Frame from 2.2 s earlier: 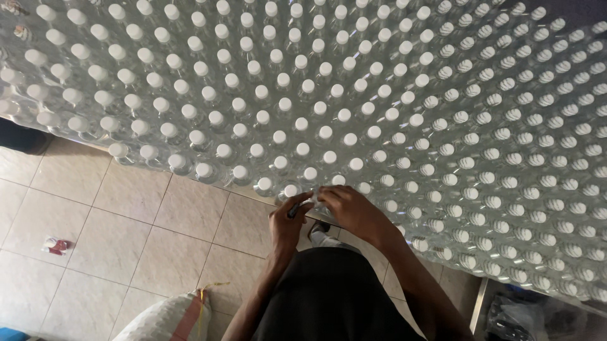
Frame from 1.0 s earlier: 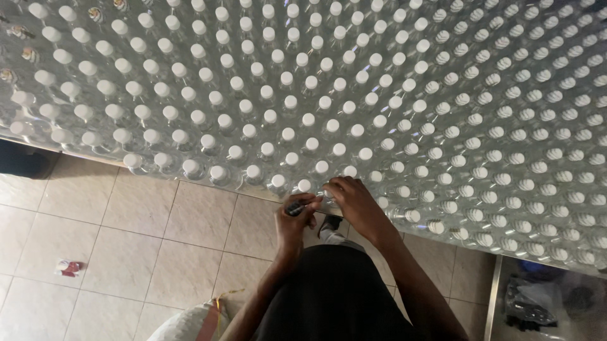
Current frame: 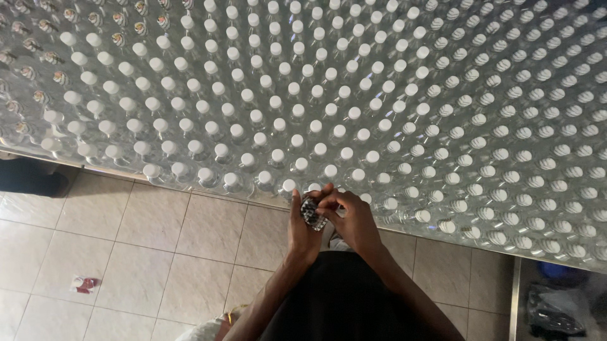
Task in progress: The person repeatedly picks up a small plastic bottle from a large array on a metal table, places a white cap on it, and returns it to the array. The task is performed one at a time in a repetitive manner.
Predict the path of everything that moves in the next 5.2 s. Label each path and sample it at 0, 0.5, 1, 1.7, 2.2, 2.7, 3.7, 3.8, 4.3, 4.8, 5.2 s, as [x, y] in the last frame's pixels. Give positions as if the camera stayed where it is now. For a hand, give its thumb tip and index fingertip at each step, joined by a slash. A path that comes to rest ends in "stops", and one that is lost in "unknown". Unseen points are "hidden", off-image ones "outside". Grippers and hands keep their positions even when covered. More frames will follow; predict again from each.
stack of black-and-white printed cap seals: [312, 214] [317, 214] [324, 212] [333, 190] [366, 179] [368, 185] [320, 202] [317, 203] [318, 203] [321, 201] [315, 202]
clear printed plastic cap seal: hidden [327, 205] [344, 205] [366, 187] [401, 175] [403, 179] [379, 149] [379, 147] [374, 155] stops
left hand: [292, 192]/[318, 193] [299, 192]/[317, 201] [341, 206]/[341, 210] [357, 184]/[353, 186] [392, 174]/[384, 172] [394, 180]/[387, 177] [340, 188]/[337, 187] [336, 188]/[334, 188] [340, 191]/[335, 189] [342, 190]/[337, 188] [336, 192]/[333, 190]
right hand: [317, 212]/[320, 205] [326, 210]/[329, 199] [347, 205]/[344, 200] [375, 203]/[372, 200] [406, 186]/[401, 185] [409, 189]/[405, 183] [379, 149]/[375, 150] [377, 146]/[374, 146] [372, 157]/[375, 158] [376, 156]/[370, 150] [377, 161]/[367, 154]

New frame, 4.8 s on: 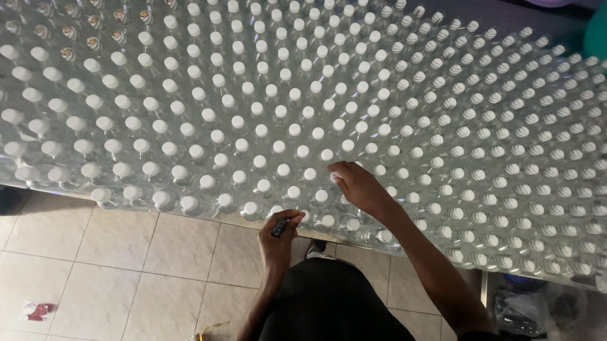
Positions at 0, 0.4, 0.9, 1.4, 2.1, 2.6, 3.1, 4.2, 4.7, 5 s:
stack of black-and-white printed cap seals: [280, 226] [275, 228] [275, 223] [291, 216] [297, 223] [300, 226] [289, 217] [301, 191] stops
clear printed plastic cap seal: hidden hidden hidden hidden [305, 210] [309, 212] [318, 212] [320, 191] [319, 191] [317, 195]
left hand: [301, 216]/[297, 213] [296, 217]/[293, 215] [294, 211]/[292, 211] [274, 197]/[296, 196] [276, 203]/[301, 206] [301, 208]/[305, 215] [304, 212]/[311, 210] [317, 189]/[315, 186] [314, 190]/[315, 188] [311, 194]/[316, 188]
right hand: [337, 179]/[331, 172] [339, 184]/[329, 176] [336, 184]/[329, 175] [299, 222]/[302, 207] [307, 212]/[307, 206] [314, 219]/[312, 214] [327, 217]/[327, 215] [329, 190]/[330, 190] [323, 195]/[328, 197] [321, 196]/[322, 195]

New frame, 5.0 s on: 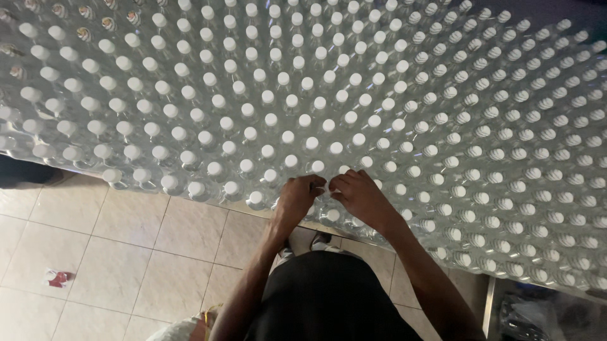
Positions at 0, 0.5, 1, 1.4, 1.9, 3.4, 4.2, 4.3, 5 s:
stack of black-and-white printed cap seals: [312, 187] [303, 186] [285, 204] [295, 212] [294, 211] [297, 214] [345, 189] [353, 186] [391, 128]
clear printed plastic cap seal: hidden hidden hidden [300, 200] [301, 192] [316, 219] [377, 188] [382, 188] [422, 136]
left hand: [320, 188]/[326, 182] [316, 188]/[319, 179] [269, 176]/[296, 183] [286, 183]/[308, 187] [292, 189]/[303, 191] [313, 213]/[316, 216] [366, 188]/[369, 188] [376, 191]/[377, 187] [411, 136]/[409, 129]
right hand: [331, 192]/[332, 191] [327, 195]/[326, 184] [311, 199]/[314, 192] [299, 201]/[305, 190] [309, 197]/[304, 182] [315, 227]/[316, 221] [382, 193]/[385, 188] [384, 193]/[389, 187] [430, 144]/[431, 137]

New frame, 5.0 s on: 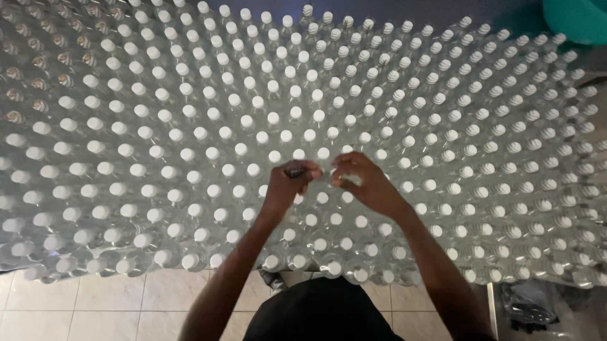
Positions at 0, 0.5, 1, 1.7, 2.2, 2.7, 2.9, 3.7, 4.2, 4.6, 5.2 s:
stack of black-and-white printed cap seals: [296, 171] [307, 139] [310, 144] [261, 182] [198, 253] [237, 248] [240, 247] [236, 272] [235, 278] [244, 257] [256, 246]
clear printed plastic cap seal: [326, 173] [325, 140] [322, 147] [325, 154] [326, 155] hidden hidden hidden hidden hidden hidden
clear printed plastic cap seal: hidden hidden hidden hidden hidden hidden hidden [250, 273] [255, 279] [272, 262] [286, 244]
left hand: [316, 176]/[315, 167] [317, 140]/[320, 137] [317, 147]/[321, 143] [280, 180]/[279, 171] [214, 244]/[226, 235] [215, 227]/[235, 222] [219, 231]/[239, 225] [253, 265]/[259, 272] [257, 280]/[253, 274] [269, 253]/[264, 247] [283, 242]/[276, 238]
right hand: [334, 181]/[335, 173] [334, 142]/[336, 141] [327, 155]/[327, 153] [321, 162]/[321, 150] [327, 162]/[321, 146] [274, 218]/[274, 210] [244, 250]/[249, 237] [248, 281]/[246, 276] [250, 289]/[255, 284] [270, 273]/[277, 270] [292, 246]/[292, 250]

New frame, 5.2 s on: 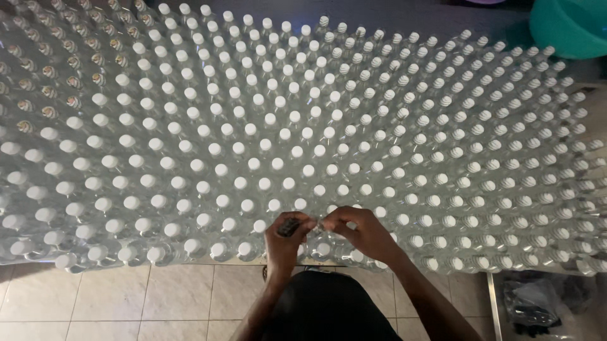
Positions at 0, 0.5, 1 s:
stack of black-and-white printed cap seals: [288, 226] [270, 240] [221, 268]
clear printed plastic cap seal: [319, 224] [305, 228] [307, 198]
left hand: [314, 222]/[307, 219] [295, 230]/[292, 227] [247, 258]/[241, 258]
right hand: [327, 223]/[325, 228] [312, 226]/[309, 223] [314, 204]/[311, 192]

